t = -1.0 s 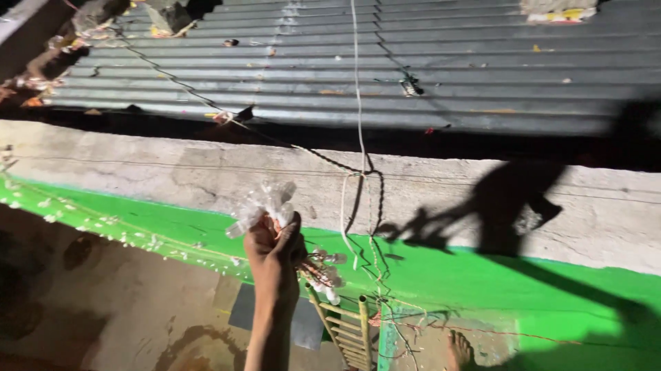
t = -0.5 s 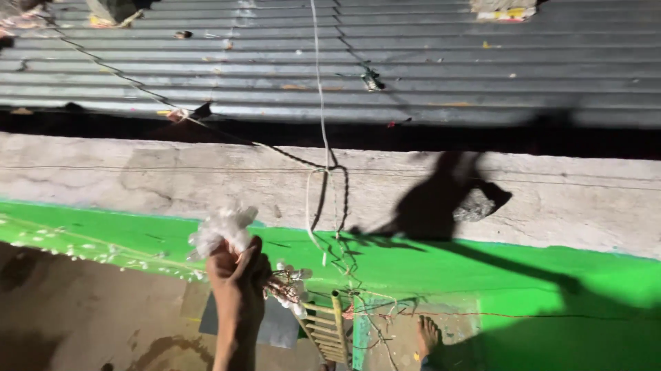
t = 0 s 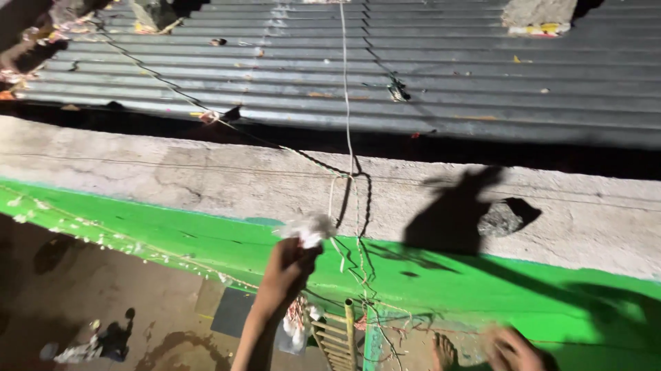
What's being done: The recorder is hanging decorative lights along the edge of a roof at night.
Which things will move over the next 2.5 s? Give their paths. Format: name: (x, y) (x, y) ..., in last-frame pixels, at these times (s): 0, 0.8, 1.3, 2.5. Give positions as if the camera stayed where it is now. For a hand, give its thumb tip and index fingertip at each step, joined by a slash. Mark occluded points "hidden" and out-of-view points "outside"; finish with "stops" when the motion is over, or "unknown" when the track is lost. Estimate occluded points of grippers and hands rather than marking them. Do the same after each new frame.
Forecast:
bundle of string lights with white bulbs: (299, 270) (297, 266) (280, 180) (303, 165)
left hand: (305, 258)/(302, 240) (315, 242)/(285, 203) (270, 201)/(270, 191) (307, 204)/(275, 173)

